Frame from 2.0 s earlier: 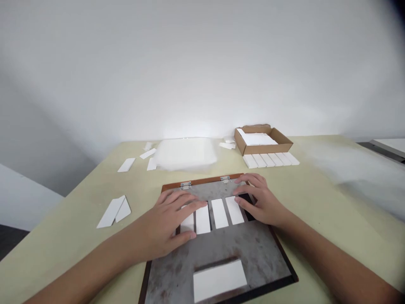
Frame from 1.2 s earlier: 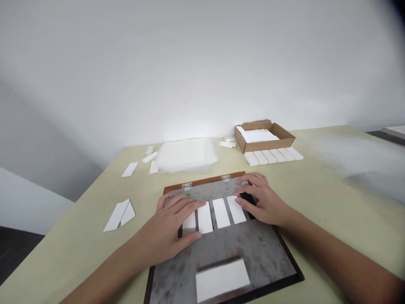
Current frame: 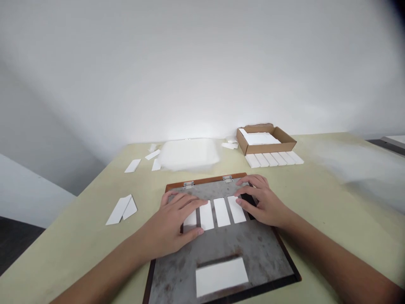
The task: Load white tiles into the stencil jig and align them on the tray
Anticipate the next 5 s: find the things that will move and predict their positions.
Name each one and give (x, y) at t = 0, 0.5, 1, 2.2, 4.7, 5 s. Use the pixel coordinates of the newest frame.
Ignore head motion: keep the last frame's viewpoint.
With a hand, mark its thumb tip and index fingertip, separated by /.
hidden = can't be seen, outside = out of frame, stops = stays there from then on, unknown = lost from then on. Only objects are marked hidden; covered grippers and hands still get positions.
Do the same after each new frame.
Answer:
hinged metal stencil plate: (217, 238) (217, 238) (217, 238) (203, 186) (211, 141) (211, 141)
left hand: (201, 228)/(209, 205) (203, 232)/(204, 226) (208, 258)/(209, 240) (203, 194)/(197, 191) unknown
right hand: (240, 200)/(237, 198) (240, 200)/(237, 198) (236, 248)/(228, 223) (237, 189)/(231, 178) unknown

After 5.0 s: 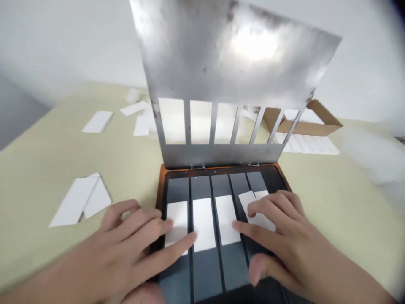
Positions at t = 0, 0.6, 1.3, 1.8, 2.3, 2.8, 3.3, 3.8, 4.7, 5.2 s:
white tile: (203, 224) (171, 242) hidden hidden (202, 226) (198, 249) stops
white tile: (227, 220) (195, 247) hidden hidden (222, 222) (219, 232) hidden hidden hidden hidden
left hand: (171, 299)/(191, 238) (153, 284)/(172, 249) unknown
right hand: (242, 261)/(237, 227) outside/(200, 263) unknown

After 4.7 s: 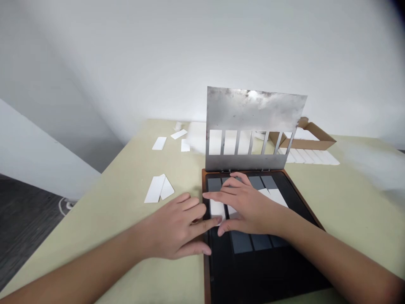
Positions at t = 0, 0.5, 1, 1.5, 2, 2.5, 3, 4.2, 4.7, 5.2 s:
left hand: (211, 253)/(219, 221) (211, 267)/(222, 237) (212, 247)/(222, 221) (210, 249)/(219, 215) (207, 259)/(221, 231) (206, 252)/(222, 224) (204, 246)/(221, 226) (205, 246)/(222, 220) (207, 253)/(221, 218) (207, 250)/(220, 218)
right hand: (217, 240)/(205, 198) (217, 215)/(206, 199) (229, 202)/(207, 197) (212, 234)/(205, 195) (216, 206)/(206, 196) (220, 194)/(213, 179) (211, 238)/(209, 191) (235, 199)/(209, 194) (215, 199)/(214, 183) (221, 197)/(215, 194)

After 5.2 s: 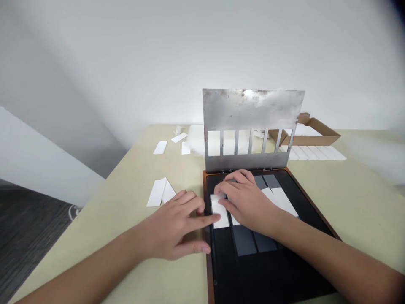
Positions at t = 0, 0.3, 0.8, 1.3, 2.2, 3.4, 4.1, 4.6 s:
left hand: (210, 253)/(222, 219) (209, 251)/(223, 218) (210, 247)/(221, 219) (211, 245)/(222, 218) (219, 244)/(228, 222) (237, 290)/(248, 232) (237, 266)/(245, 218) (232, 253)/(241, 216)
right hand: (222, 198)/(216, 195) (223, 202)/(221, 209) (226, 205)/(220, 212) (225, 207)/(221, 213) (244, 212)/(239, 211) (239, 208)/(227, 189) (248, 203)/(227, 191) (237, 231)/(224, 187)

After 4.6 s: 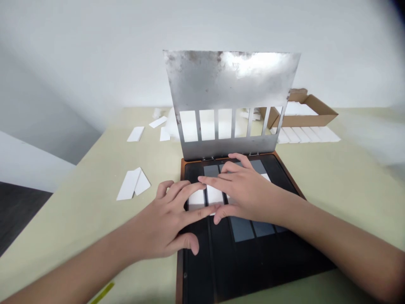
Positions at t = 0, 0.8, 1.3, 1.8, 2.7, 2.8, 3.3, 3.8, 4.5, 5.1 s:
white tile: hidden hidden hidden hidden hidden hidden hidden hidden (232, 203) (233, 193)
left hand: (204, 248)/(218, 208) (197, 271)/(213, 212) (209, 266)/(224, 211) (204, 244)/(217, 202) (212, 243)/(223, 214) (211, 243)/(223, 214) (212, 248)/(221, 213) (207, 232)/(218, 212) (213, 237)/(223, 220) (229, 220)/(234, 211)
right hand: (212, 225)/(201, 178) (207, 201)/(200, 178) (220, 190)/(202, 183) (209, 204)/(199, 184) (208, 188)/(208, 173) (208, 190)/(208, 177) (213, 189)/(208, 189) (219, 193)/(217, 198) (240, 183)/(240, 193) (245, 196)/(238, 192)

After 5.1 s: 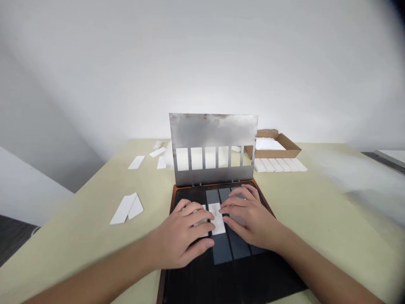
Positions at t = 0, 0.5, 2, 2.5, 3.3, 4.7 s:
left hand: (210, 242)/(216, 234) (214, 266)/(220, 250) (215, 278)/(219, 251) (215, 278)/(220, 251) (215, 277)/(220, 251) (212, 269)/(220, 249)
right hand: (225, 220)/(220, 217) (223, 236)/(215, 209) (222, 231)/(217, 215) (222, 232)/(217, 217) (222, 237)/(218, 217) (223, 227)/(216, 203)

